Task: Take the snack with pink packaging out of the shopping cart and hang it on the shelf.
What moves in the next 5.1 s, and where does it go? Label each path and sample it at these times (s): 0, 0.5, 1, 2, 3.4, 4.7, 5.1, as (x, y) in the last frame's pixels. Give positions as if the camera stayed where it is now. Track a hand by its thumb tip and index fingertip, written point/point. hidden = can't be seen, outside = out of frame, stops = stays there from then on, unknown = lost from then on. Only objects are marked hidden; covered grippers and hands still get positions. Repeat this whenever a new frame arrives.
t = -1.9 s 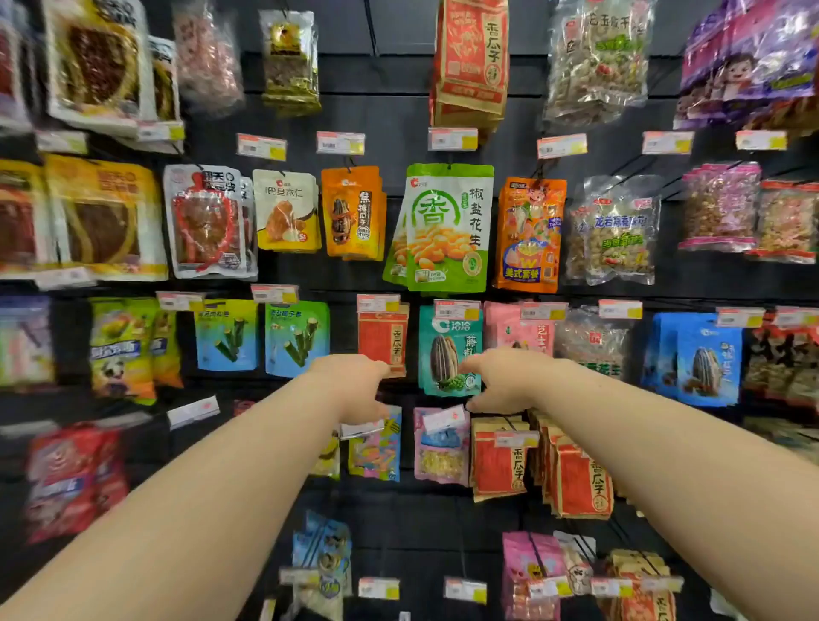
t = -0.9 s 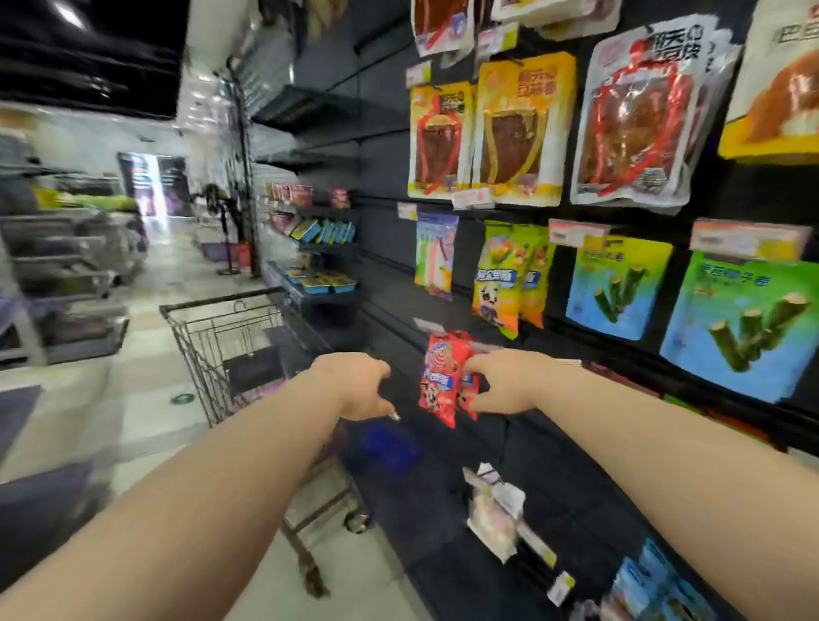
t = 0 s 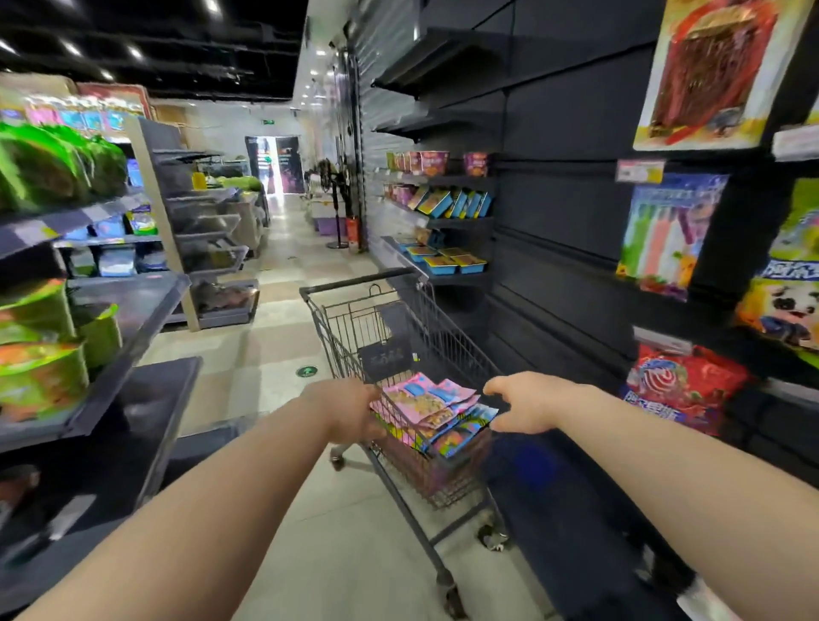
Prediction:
pink candy bag: (424, 403) (424, 403) (424, 403) (432, 399) (444, 420) (550, 442) (624, 616)
pink candy bag: (406, 391) (406, 391) (406, 391) (406, 386) (403, 418) (509, 409) (579, 508)
left hand: (387, 426)/(375, 394) (378, 384)/(373, 363) (410, 355)/(406, 345) (410, 364)/(409, 366) (402, 384)/(404, 384) (486, 371)/(492, 370) (542, 447)/(557, 450)
right hand: (490, 422)/(483, 391) (442, 379)/(441, 360) (453, 358)/(452, 348) (443, 380)/(449, 384) (441, 400)/(445, 398) (529, 431)/(539, 428) (576, 598)/(604, 613)

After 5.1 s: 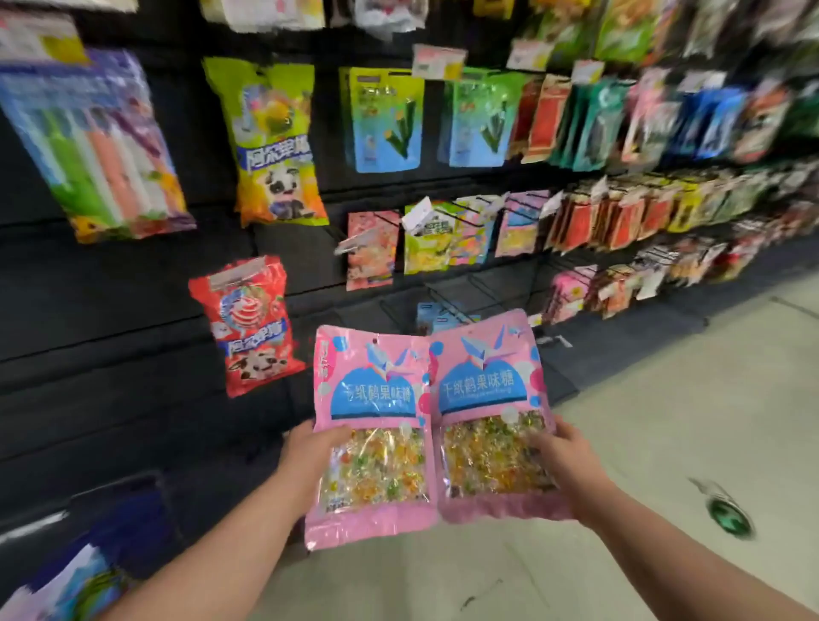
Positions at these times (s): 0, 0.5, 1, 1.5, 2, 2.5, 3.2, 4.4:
pink candy bag: (495, 417) (673, 392) (716, 289) (768, 280) (797, 271) (712, 256) (627, 244) (575, 243)
pink candy bag: (372, 435) (526, 383) (591, 296) (651, 287) (708, 282) (654, 263) (607, 256) (600, 255)
left hand: (357, 433)/(352, 421) (509, 371)/(505, 366) (581, 287)/(571, 287) (633, 282)/(631, 280) (692, 279)/(685, 276) (635, 263)/(635, 259) (592, 257)/(585, 254) (586, 260)/(579, 259)
right hand: (525, 435)/(525, 420) (700, 415)/(699, 407) (738, 323)/(739, 316) (781, 307)/(780, 303) (816, 281)/(810, 277) (729, 260)/(730, 260) (646, 237)/(644, 239) (596, 239)/(592, 245)

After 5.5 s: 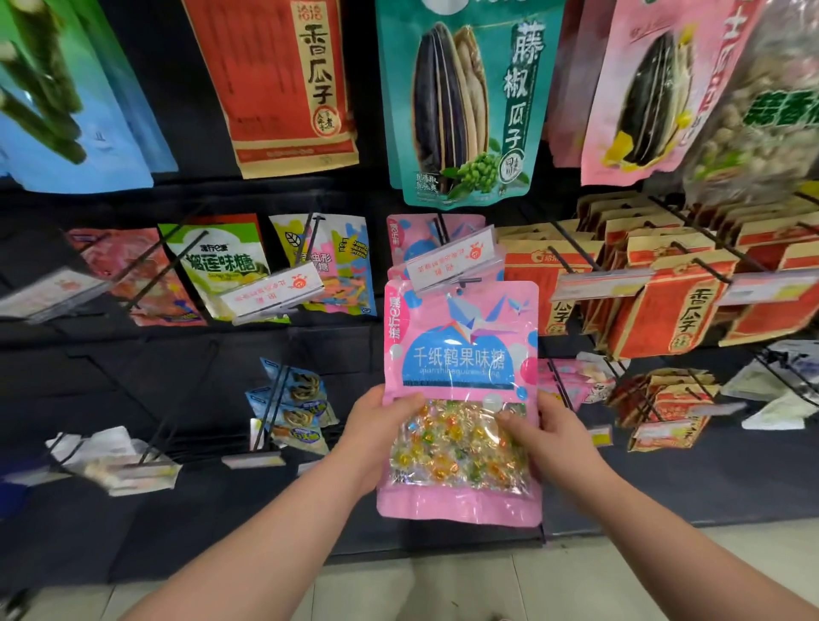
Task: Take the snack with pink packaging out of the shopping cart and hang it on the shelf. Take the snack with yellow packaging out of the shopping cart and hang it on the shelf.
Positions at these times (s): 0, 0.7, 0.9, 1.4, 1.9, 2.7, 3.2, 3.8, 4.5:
pink candy bag: (461, 402) (458, 402) (461, 398) (456, 386) (453, 340) (448, 318) (448, 318) (448, 318) hidden
left hand: (425, 397)/(424, 391) (424, 395)/(420, 388) (424, 390)/(421, 384) (421, 377)/(414, 373) (425, 347)/(411, 344) (418, 375)/(398, 322) (333, 436)/(318, 363) outside/(48, 592) outside
right hand: (497, 412)/(500, 398) (492, 410)/(497, 401) (497, 405)/(500, 396) (488, 387)/(494, 381) (482, 346)/(492, 352) (478, 371)/(480, 329) (398, 430)/(403, 369) (208, 577)/(193, 499) outside

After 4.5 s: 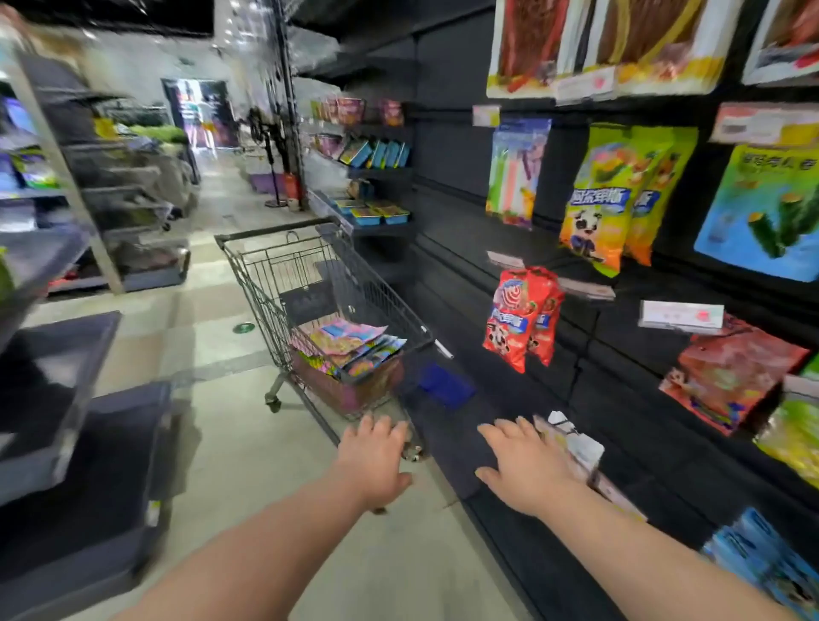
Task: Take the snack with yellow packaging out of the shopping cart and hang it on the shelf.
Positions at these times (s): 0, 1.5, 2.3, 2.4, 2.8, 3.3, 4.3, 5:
pink candy bag: (348, 339) (348, 339) (348, 339) (348, 339) (348, 340) (354, 339) (368, 309) (367, 373)
pink candy bag: (320, 330) (320, 330) (320, 330) (320, 330) (324, 333) (327, 336) (334, 303) (369, 339)
left hand: (414, 470)/(403, 414) (343, 320)/(332, 302) (318, 316)/(317, 307) (318, 321)/(318, 312) (321, 334)/(316, 326) (321, 327)/(312, 327) (327, 302)/(328, 302) (358, 337)/(370, 336)
right hand: (477, 462)/(479, 418) (384, 311)/(383, 302) (344, 320)/(356, 324) (345, 322)/(355, 326) (352, 345)/(360, 350) (365, 344)/(363, 347) (371, 314)/(371, 314) (368, 399)/(374, 400)

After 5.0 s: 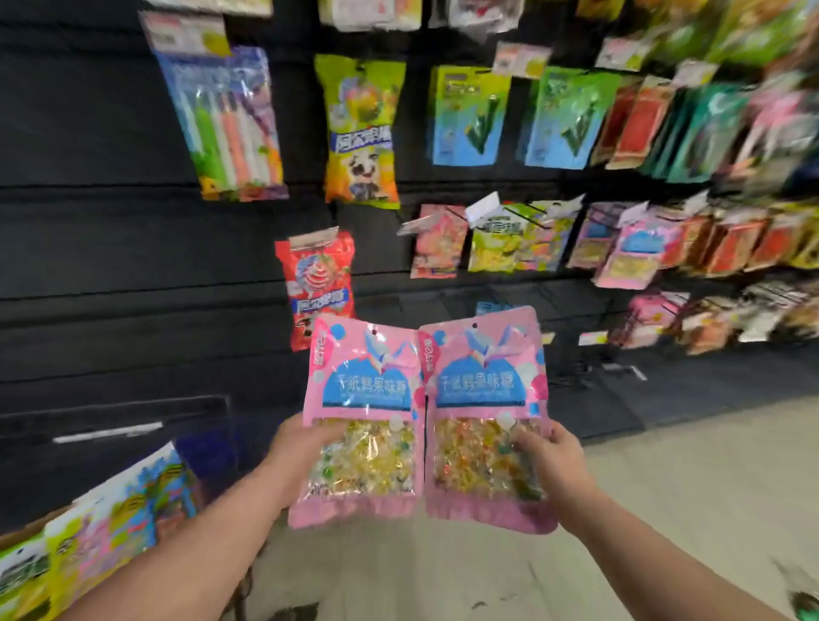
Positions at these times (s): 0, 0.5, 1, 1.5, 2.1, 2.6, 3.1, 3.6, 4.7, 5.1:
pink candy bag: (486, 419) (714, 414) (776, 345) outside outside (805, 269) (741, 259) (715, 253) (694, 250) (663, 249)
pink candy bag: (363, 420) (545, 380) (626, 330) (723, 327) (721, 323) (687, 292) (662, 292) (652, 290) stops
left hand: (356, 432)/(350, 419) (534, 376)/(535, 368) (620, 325)/(620, 320) (721, 323)/(721, 318) (724, 321)/(713, 313) (688, 290)/(679, 285) (661, 291)/(655, 286) (652, 291)/(642, 285) (641, 294)/(639, 286) (645, 298)/(641, 290)
right hand: (512, 433)/(512, 428) (734, 435)/(740, 430) (803, 371)/(800, 371) outside outside (806, 269)/(813, 282) (746, 256)/(742, 264) (719, 253)/(717, 262) (700, 250)/(699, 258) (667, 252)/(670, 260)

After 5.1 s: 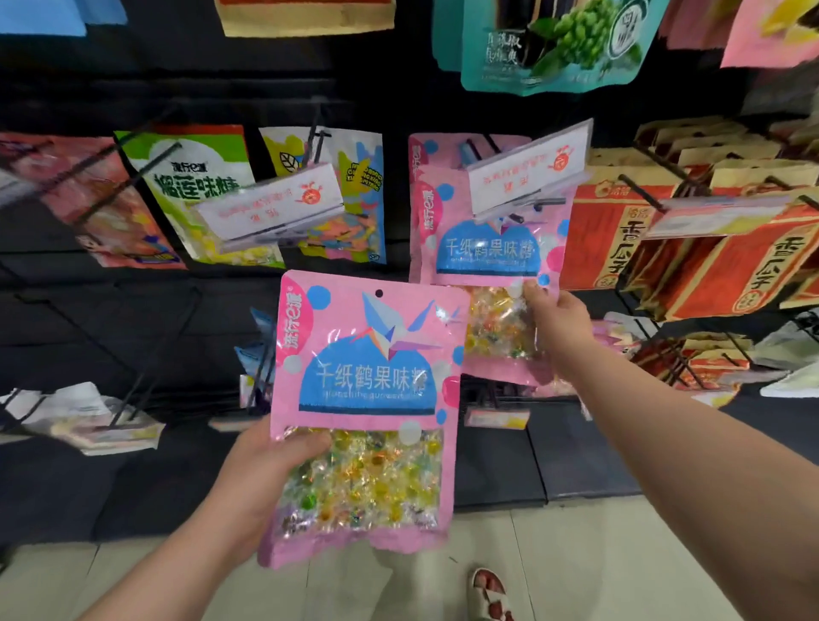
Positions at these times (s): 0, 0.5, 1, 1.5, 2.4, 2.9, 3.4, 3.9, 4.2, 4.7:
pink candy bag: (493, 279) (481, 240) (472, 209) (472, 209) hidden hidden hidden hidden hidden hidden
pink candy bag: (367, 416) (430, 387) (506, 354) (513, 333) (477, 253) (463, 255) (463, 255) (463, 255) (463, 255) hidden
left hand: (334, 441)/(337, 415) (396, 425)/(392, 393) (462, 389)/(462, 362) (475, 370)/(470, 347) (445, 275)/(419, 259) (447, 325)/(427, 259) (314, 401)/(287, 308) (53, 616)/outside outside unknown
right hand: (528, 279)/(527, 300) (519, 268)/(532, 274) (556, 364)/(545, 354) (559, 335)/(552, 326) (511, 253)/(523, 260) (492, 314)/(507, 258) (380, 389)/(400, 314) (167, 551)/(162, 442) outside unknown

